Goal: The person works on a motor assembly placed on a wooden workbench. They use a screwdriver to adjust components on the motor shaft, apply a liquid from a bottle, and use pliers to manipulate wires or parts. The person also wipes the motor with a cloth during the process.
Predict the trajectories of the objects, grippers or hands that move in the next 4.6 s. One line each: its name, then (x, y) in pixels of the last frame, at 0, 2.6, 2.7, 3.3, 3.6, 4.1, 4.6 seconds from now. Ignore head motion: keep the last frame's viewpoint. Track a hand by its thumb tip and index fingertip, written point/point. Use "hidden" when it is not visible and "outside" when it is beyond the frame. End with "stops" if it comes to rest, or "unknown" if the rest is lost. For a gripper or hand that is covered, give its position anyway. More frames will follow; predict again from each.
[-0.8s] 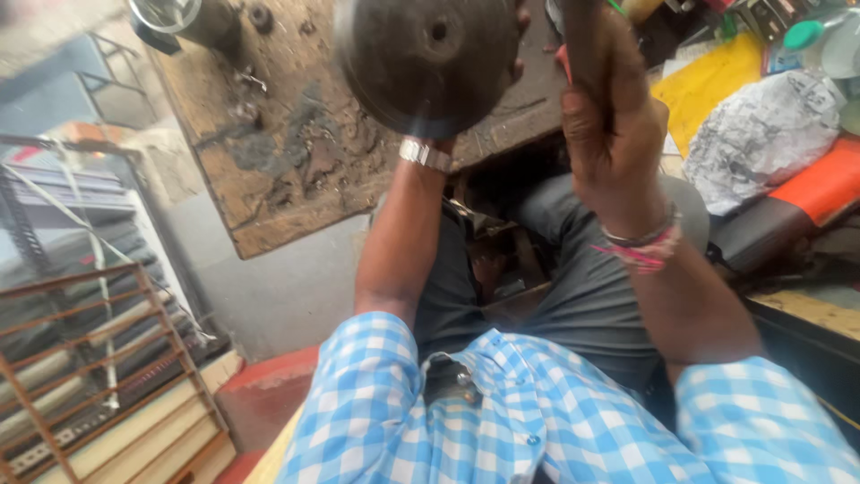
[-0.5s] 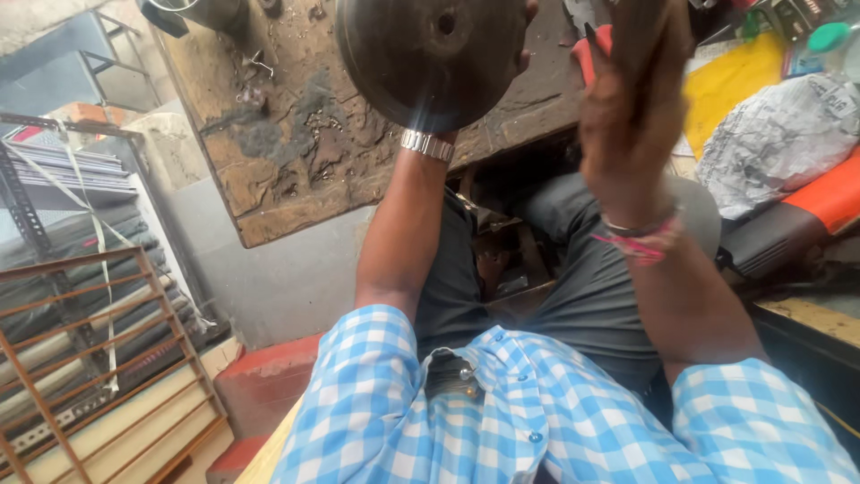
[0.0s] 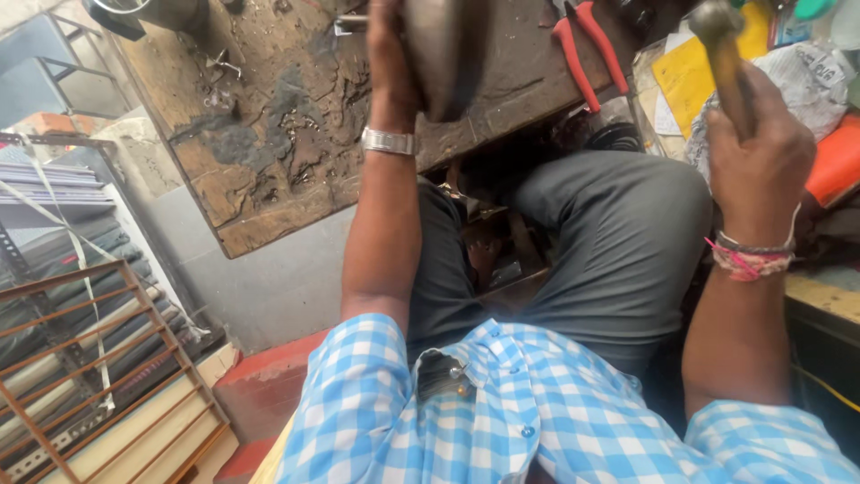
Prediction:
round metal motor housing with shaft: (445, 47) (483, 62) stops
wooden-handled hammer: (727, 70) (728, 92) stops
small round metal cover plate: hidden hidden hidden outside (475, 4) (494, 12) (491, 10)
right hand: (718, 118)/(747, 73) (486, 44)/(480, 12) (480, 27)/(477, 10) (492, 37)/(481, 11) (497, 14)/outside (489, 14)/(486, 5) (492, 17)/outside

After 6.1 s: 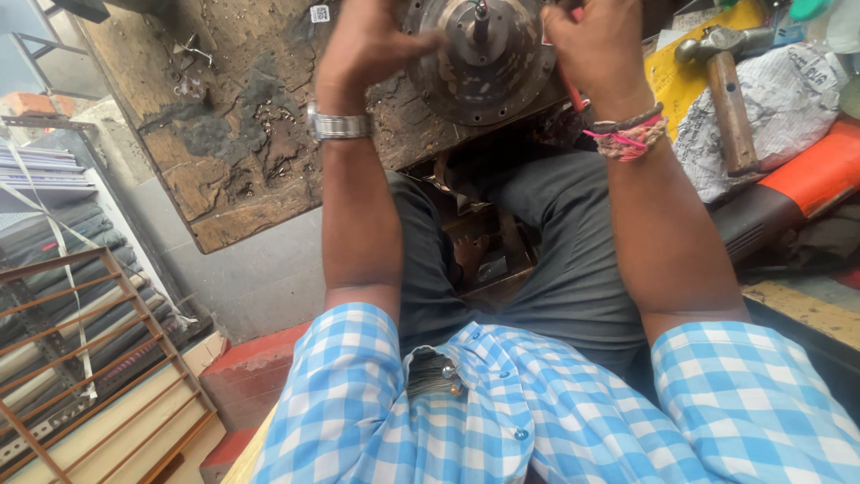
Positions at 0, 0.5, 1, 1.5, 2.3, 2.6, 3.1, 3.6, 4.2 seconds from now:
round metal motor housing with shaft: (481, 59) (481, 59) (481, 59) (481, 59) (452, 74) (445, 76) (446, 76) (447, 74) (458, 71)
left hand: (443, 34)/outside (465, 83)/outside (467, 75)/outside (465, 72)/outside (454, 64)/(441, 11) (453, 59)/(450, 12) (456, 54)/(448, 8) (457, 51)/(453, 10) (457, 63)/(457, 5)
right hand: (552, 10)/(556, 14) (521, 48)/(519, 16) (521, 54)/(520, 20) (517, 56)/(515, 22) (505, 72)/(510, 15) (503, 75)/(503, 11) (502, 75)/(506, 14) (501, 76)/(514, 20) (501, 78)/(522, 28)

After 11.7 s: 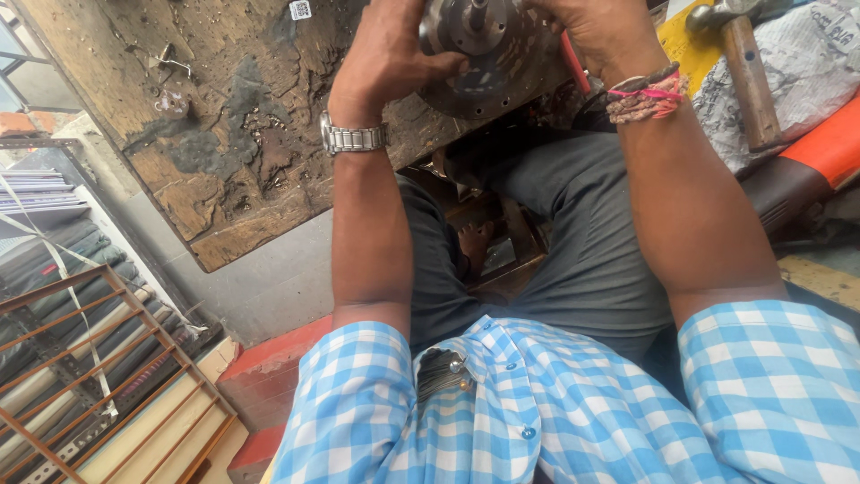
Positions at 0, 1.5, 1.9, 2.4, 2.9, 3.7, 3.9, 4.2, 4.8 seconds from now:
round metal motor housing with shaft: (484, 65) (480, 63) (478, 63) (479, 65) (477, 66) (475, 39) (477, 44) (470, 48) (471, 55)
small round metal cover plate: (476, 24) (467, 20) (466, 18) (462, 19) (465, 22) (467, 11) (462, 14) (457, 18) (455, 15)
left hand: (459, 63)/outside (462, 53)/outside (463, 56)/outside (468, 50)/outside (474, 48)/outside (422, 10)/outside (443, 54)/outside (455, 56)/outside (453, 53)/outside
right hand: outside (510, 31)/(502, 12) (499, 37)/(504, 9) (496, 33)/(504, 18) (499, 32)/(504, 17) (534, 51)/(557, 54) (557, 48)/(552, 44) outside (496, 9)/outside

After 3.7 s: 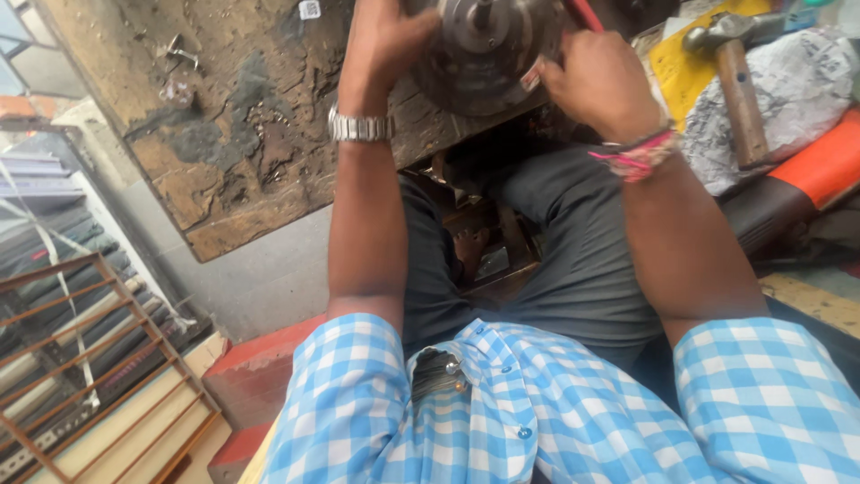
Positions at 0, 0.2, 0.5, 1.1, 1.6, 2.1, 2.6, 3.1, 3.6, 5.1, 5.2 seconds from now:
round metal motor housing with shaft: (484, 51) (486, 55) (479, 59) (477, 66) (476, 67) (477, 69) (477, 67) (477, 67) (477, 68) (480, 50) (478, 50)
left hand: (433, 22)/(417, 2) (453, 64)/outside (464, 66)/outside (462, 63)/outside (462, 64)/outside (463, 65)/outside (466, 63)/outside (465, 62)/outside (465, 62)/outside (470, 69)/outside (469, 68)/outside
right hand: (540, 64)/(561, 68) (562, 62)/(558, 58) (561, 10)/(550, 11) (506, 23)/(501, 1) (489, 40)/(488, 23) (496, 33)/(492, 19) (495, 34)/(499, 21) (497, 33)/(491, 18) (496, 32)/(491, 22) (490, 35)/(510, 20) (486, 33)/(513, 20)

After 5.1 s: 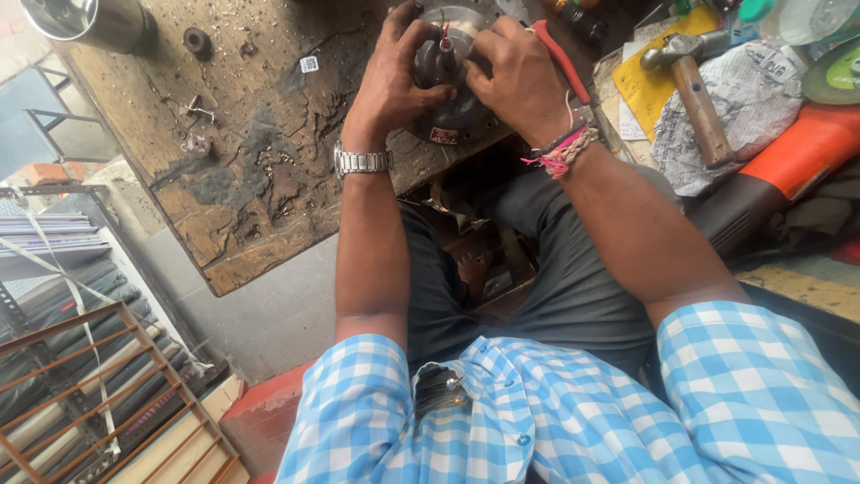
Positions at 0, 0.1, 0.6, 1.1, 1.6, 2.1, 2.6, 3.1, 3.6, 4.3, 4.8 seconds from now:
round metal motor housing with shaft: (454, 81) (452, 81) (461, 65) (452, 98) (452, 98) (452, 98) (452, 98) (452, 98) (452, 98) (454, 75) (456, 78)
small round metal cover plate: (442, 62) (440, 66) (449, 56) (454, 85) (454, 85) (454, 85) (454, 85) (454, 85) (454, 85) (441, 65) (446, 68)
dark brown cloth: hidden hidden outside outside (849, 190) (714, 168) (541, 158) (632, 125) (759, 117) (712, 79) (712, 79)
left hand: (449, 98)/(437, 33) (449, 98)/(436, 32) (451, 102)/(426, 11) (448, 29)/outside (427, 24)/outside (617, 155)/(648, 106) (579, 131)/(582, 104) (630, 182)/(628, 160) (383, 16)/(384, 3) (442, 106)/(421, 8) (459, 108)/(447, 35)
right hand: (464, 67)/(480, 53) (460, 66)/(483, 53) (512, 18)/outside outside outside (775, 156)/(805, 108) (573, 166)/(578, 136) (683, 120)/(706, 67) (810, 100)/(825, 82) (578, 34)/(591, 1) outside

